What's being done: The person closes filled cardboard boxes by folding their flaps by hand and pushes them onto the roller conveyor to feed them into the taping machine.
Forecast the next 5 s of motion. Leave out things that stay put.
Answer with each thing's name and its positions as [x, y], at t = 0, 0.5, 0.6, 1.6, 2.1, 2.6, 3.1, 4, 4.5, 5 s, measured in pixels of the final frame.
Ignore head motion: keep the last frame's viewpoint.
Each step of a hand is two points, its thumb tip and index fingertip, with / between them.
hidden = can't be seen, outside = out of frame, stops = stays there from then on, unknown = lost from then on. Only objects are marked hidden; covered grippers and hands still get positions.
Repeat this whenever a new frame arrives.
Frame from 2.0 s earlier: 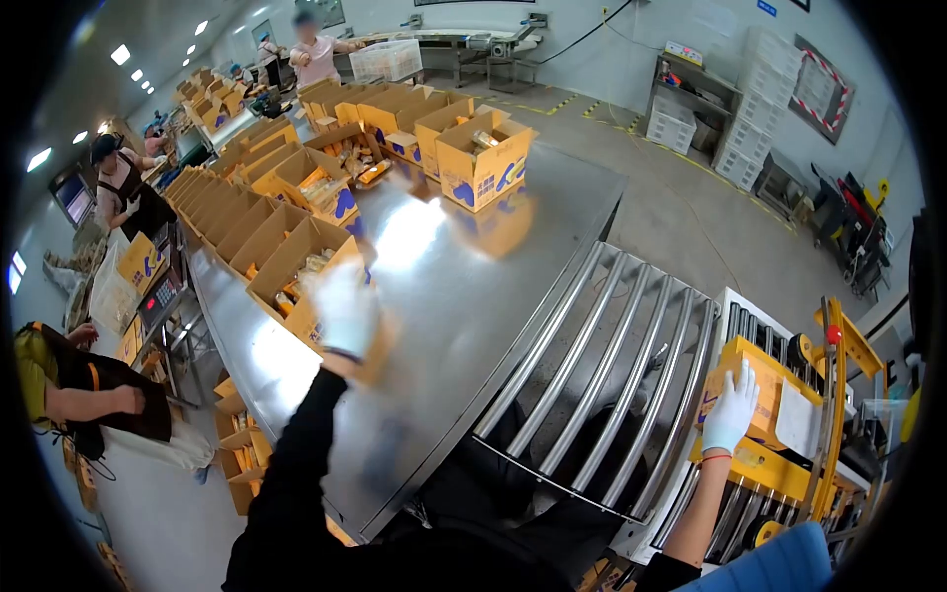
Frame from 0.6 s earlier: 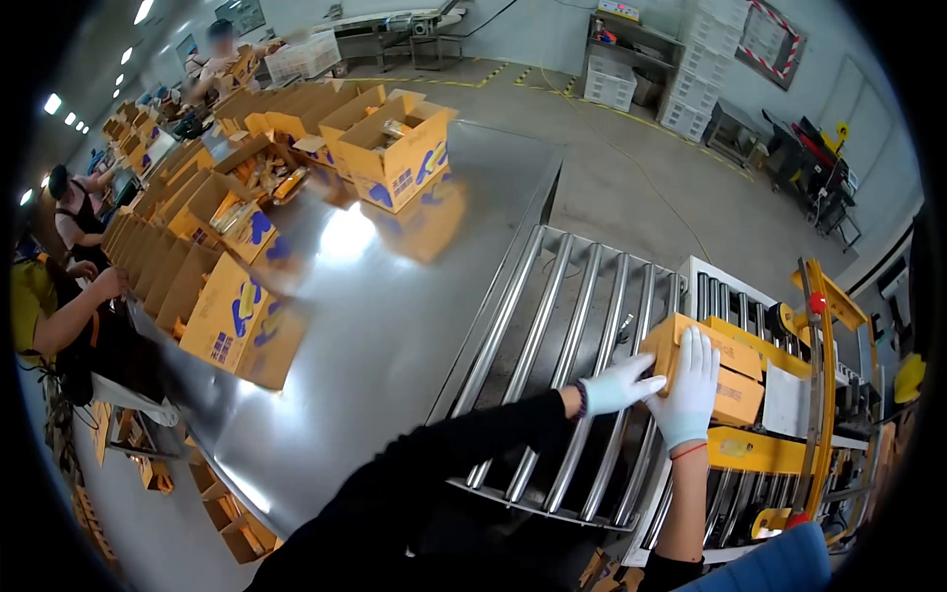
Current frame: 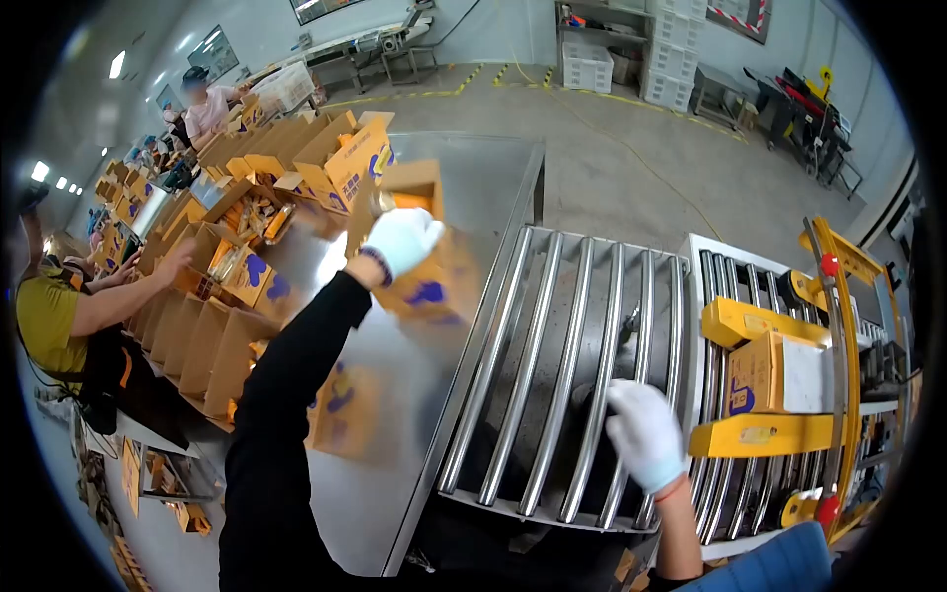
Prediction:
yellow cardboard box: [402, 244] [538, 425] [533, 428] [670, 403] [743, 483] [743, 483] hidden hidden hidden hidden
yellow cardboard box: [252, 377] [252, 377] [252, 377] [295, 410] [416, 436] [403, 429] [701, 366] [785, 400] hidden hidden
yellow cardboard box: [204, 352] [204, 352] [204, 352] [204, 352] [204, 352] [204, 352] [204, 352] [467, 434] [413, 499] [708, 420]
left hand: [428, 220]/[418, 226] [507, 395]/[522, 365] [538, 361]/[526, 346] [299, 409]/[285, 390] [360, 378]/[360, 347] [427, 348]/[413, 326] [643, 379]/[636, 345] [396, 450]/[396, 437] [431, 382]/[419, 355] [635, 403]/[626, 379]
right hand: [622, 421]/[620, 390] [552, 486]/[555, 450] [573, 453]/[592, 402] [641, 391]/[668, 335] [624, 462]/[650, 403] [496, 421]/[505, 347] [660, 378]/[685, 324] [511, 483]/[511, 426] [501, 484]/[514, 420] [661, 376]/[694, 325]

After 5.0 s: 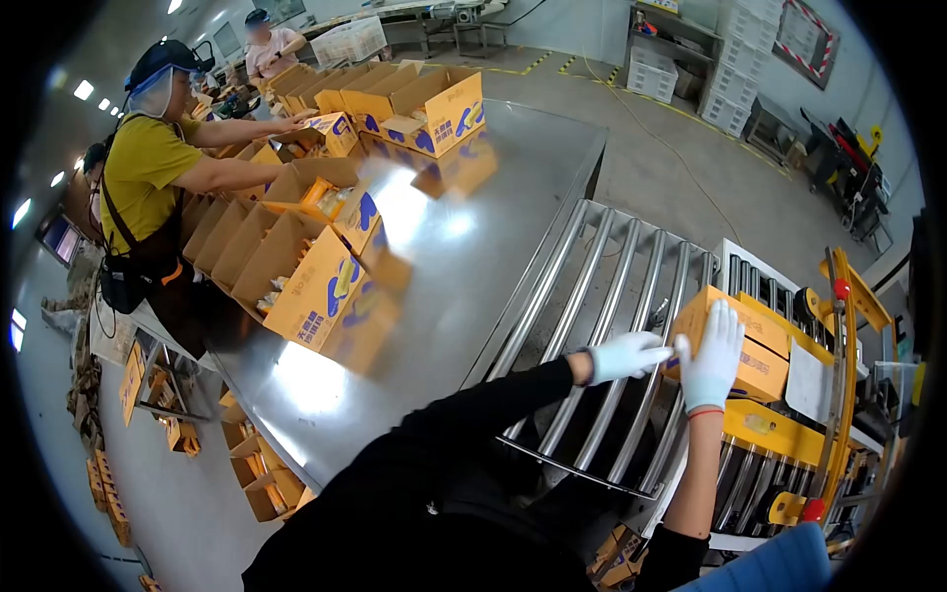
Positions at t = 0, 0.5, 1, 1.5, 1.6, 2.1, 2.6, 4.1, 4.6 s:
yellow cardboard box: [732, 348] [779, 443] [779, 443] hidden hidden hidden hidden hidden hidden
yellow cardboard box: [302, 281] [309, 283] [479, 343] [565, 322] [643, 315] [798, 347] [813, 385] hidden hidden
yellow cardboard box: [244, 249] [244, 249] [244, 249] [244, 249] [244, 249] [490, 129] [607, 305] [766, 374] hidden
yellow cardboard box: [333, 203] [333, 203] [333, 203] [333, 203] [333, 203] [333, 203] [333, 203] [323, 201] [539, 314]
left hand: [664, 357]/[656, 341] [333, 300]/[321, 303] [471, 320]/[461, 315] [518, 278]/[520, 267] [596, 287]/[587, 268] [488, 127]/[476, 119] [493, 243]/[490, 217] [369, 222]/[361, 227] [473, 288]/[478, 280]
right hand: [686, 344]/[720, 302] [609, 390]/[609, 364] [525, 389]/[525, 343] [583, 398]/[610, 338] [635, 371]/[672, 314] [732, 348]/[735, 333] [606, 407]/[659, 353] [682, 394]/[695, 361] [547, 397]/[546, 359]

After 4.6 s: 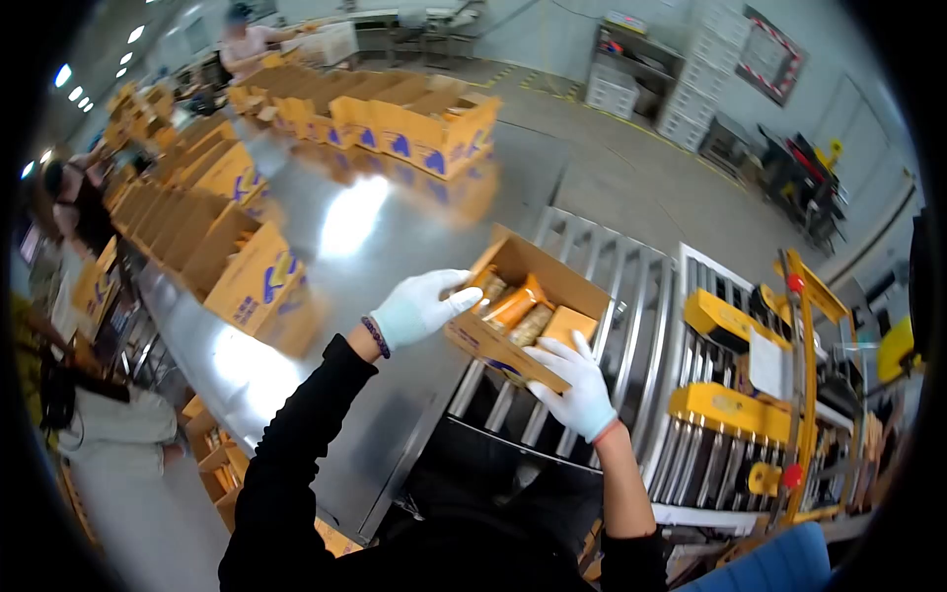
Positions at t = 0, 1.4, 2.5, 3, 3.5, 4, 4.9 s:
yellow cardboard box: [527, 311] [735, 356] hidden hidden hidden hidden hidden
yellow cardboard box: [246, 274] [235, 276] [511, 334] [603, 313] [740, 331] [770, 363] hidden
yellow cardboard box: [451, 130] [451, 130] [451, 130] [451, 130] [518, 159] [576, 303] [695, 333]
left hand: [467, 288]/[466, 281] [233, 278]/[225, 277] [495, 289]/[486, 275] [583, 282]/[573, 274] [541, 164]/[530, 150] [500, 207]/[506, 224] [628, 286]/[632, 285]
right hand: [536, 387]/[534, 351] [688, 353]/[706, 319] [534, 404]/[565, 341] [605, 381]/[639, 325] [690, 342]/[697, 315] [575, 377]/[596, 333] [638, 325]/[675, 291]

